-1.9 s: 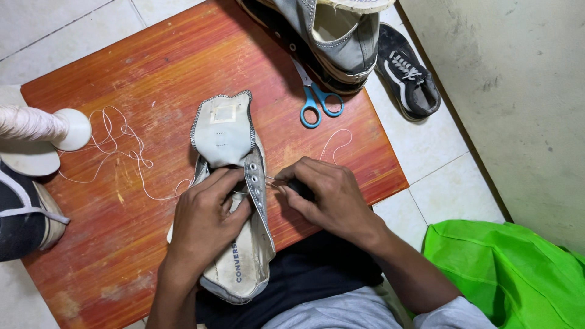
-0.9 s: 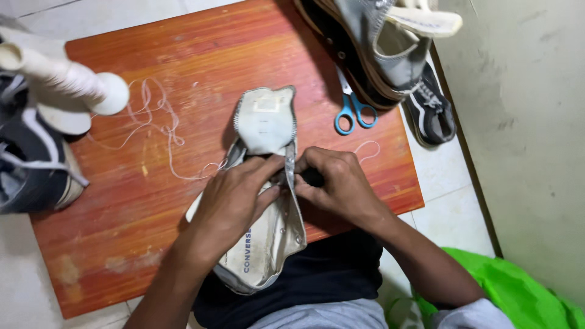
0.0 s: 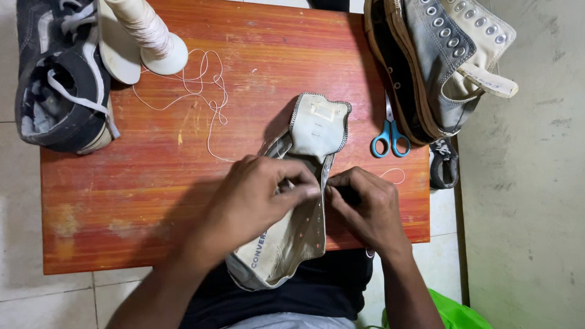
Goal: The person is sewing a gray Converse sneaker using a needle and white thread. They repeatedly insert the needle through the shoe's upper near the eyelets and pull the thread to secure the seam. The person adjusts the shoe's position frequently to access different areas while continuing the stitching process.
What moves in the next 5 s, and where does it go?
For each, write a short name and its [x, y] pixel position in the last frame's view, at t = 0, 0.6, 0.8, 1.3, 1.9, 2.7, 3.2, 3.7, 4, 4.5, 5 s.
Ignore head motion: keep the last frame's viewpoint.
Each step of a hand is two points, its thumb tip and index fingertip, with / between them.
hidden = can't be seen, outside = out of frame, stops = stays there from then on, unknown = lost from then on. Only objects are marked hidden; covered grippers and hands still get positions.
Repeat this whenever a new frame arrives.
black-handled sewing awl: [346, 194] [347, 194] [345, 194] [345, 194] [378, 211] [351, 195] [387, 194] [399, 198] [378, 201] [350, 204] [415, 215]
white thread: [218, 111] [218, 112] [218, 113] [219, 112] [221, 112] [223, 114] [223, 113] [224, 114] [223, 114] [223, 114] [229, 116]
left hand: [318, 192]/[317, 190] [302, 186]/[310, 182] [294, 190]/[303, 186] [297, 190]/[295, 194] [295, 187]/[304, 184] [309, 185]/[296, 192] [298, 184]/[292, 195] [296, 179]/[289, 187] [302, 180]/[289, 190] [307, 181]/[289, 190] [371, 218]/[361, 215]
right hand: [331, 189]/[333, 187] [329, 188]/[330, 186] [329, 188]/[330, 187] [329, 192]/[337, 191] [347, 216]/[362, 206] [335, 194]/[338, 191] [370, 189]/[361, 188] [370, 209]/[380, 202] [352, 193]/[361, 194] [327, 207]/[329, 206] [397, 211]/[393, 219]

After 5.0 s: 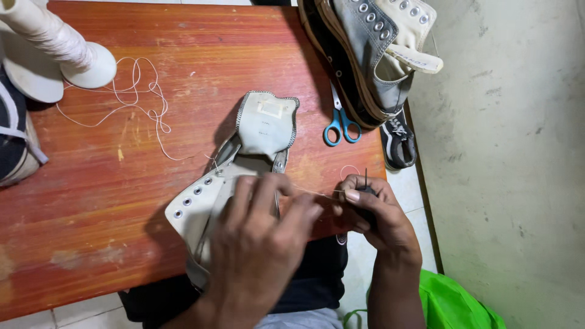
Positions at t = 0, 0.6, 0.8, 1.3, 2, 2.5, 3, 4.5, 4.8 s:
black-handled sewing awl: [366, 195] [385, 205] [380, 192] [380, 189] [313, 194] [339, 186] [328, 189] [337, 190] [334, 181]
white thread: [159, 121] [162, 118] [171, 119] [180, 118] [172, 120] [175, 121] [199, 146] [191, 125] [199, 125]
left hand: [320, 205]/[309, 203] [331, 232]/[326, 229] [303, 235]/[297, 227] [306, 240]/[299, 234] [266, 190]/[269, 174] [255, 196]/[266, 183] [172, 148]/[168, 147] [265, 185]/[278, 185] [272, 188]/[286, 174]
right hand: [348, 194]/[347, 203] [369, 195]/[367, 204] [358, 181]/[358, 191] [350, 179]/[349, 192] [295, 191]/[303, 189] [315, 183]/[312, 189] [307, 183]/[310, 193] [313, 184]/[315, 188] [340, 186]/[323, 175]

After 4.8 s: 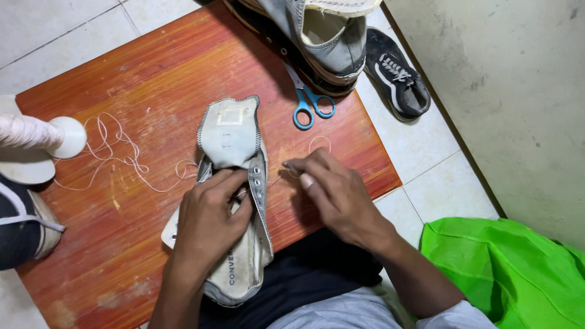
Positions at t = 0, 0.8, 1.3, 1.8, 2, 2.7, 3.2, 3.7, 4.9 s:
gray Converse sneaker: [230, 199] [231, 201] [228, 202] [234, 209] [235, 211] [236, 205] [223, 212] [236, 207] [231, 208]
black-handled sewing awl: [298, 172] [299, 187] [291, 184] [284, 178] [285, 177] [285, 179] [289, 182] [288, 183] [325, 178]
white thread: [139, 166] [137, 166] [135, 169] [126, 172] [125, 173] [125, 172] [119, 173] [124, 171] [124, 172]
left hand: [244, 196]/[254, 178] [250, 194]/[254, 174] [254, 193]/[255, 175] [249, 193]/[256, 175] [250, 193]/[258, 176] [222, 203]/[234, 203] [239, 203]/[244, 198] [242, 192]/[251, 181] [239, 189]/[247, 177]
right hand: [303, 177]/[288, 168] [283, 188]/[280, 182] [280, 193]/[288, 182] [271, 185]/[274, 176] [270, 182]/[273, 176] [271, 181]/[271, 177] [274, 182]/[275, 180] [272, 182]/[272, 181] [298, 188]/[320, 178]

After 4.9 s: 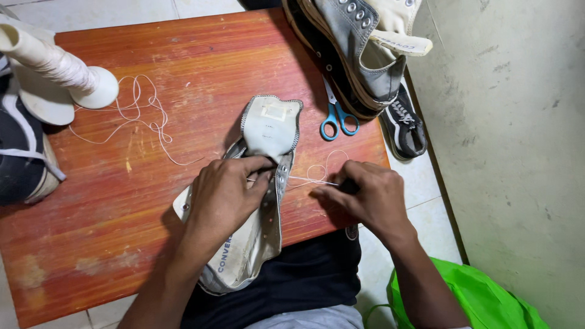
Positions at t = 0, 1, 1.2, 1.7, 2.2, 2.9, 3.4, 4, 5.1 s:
black-handled sewing awl: [346, 186] [340, 179] [350, 184] [342, 182] [316, 192] [403, 175] [422, 173] [357, 179] [340, 176]
left hand: [265, 177]/[273, 168] [250, 183]/[274, 169] [251, 181]/[276, 171] [253, 181]/[277, 171] [257, 181]/[278, 170] [256, 181]/[274, 172] [258, 180]/[277, 171] [258, 179]/[245, 189] [228, 182]/[210, 200]
right hand: [318, 189]/[341, 184] [313, 182]/[319, 189] [318, 183]/[322, 189] [310, 183]/[316, 171] [294, 196]/[295, 189] [410, 152]/[400, 158] [448, 140]/[430, 152] [332, 173]/[330, 162] [319, 173]/[321, 172]

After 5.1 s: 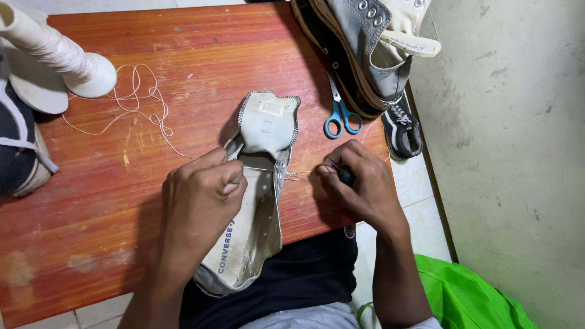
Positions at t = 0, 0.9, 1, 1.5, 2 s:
black-handled sewing awl: [344, 174] [337, 183] stops
white thread: [165, 128] [166, 128] [167, 127] [194, 152] [174, 132]
left hand: [232, 177]/[214, 195] [233, 164]/[212, 190] [236, 166]/[214, 192] [181, 145]/[157, 170] [269, 178]/[275, 165]
right hand: [322, 171]/[324, 169] [312, 187]/[321, 186] [313, 188]/[321, 185] [318, 180]/[323, 181] [317, 184]/[325, 185]

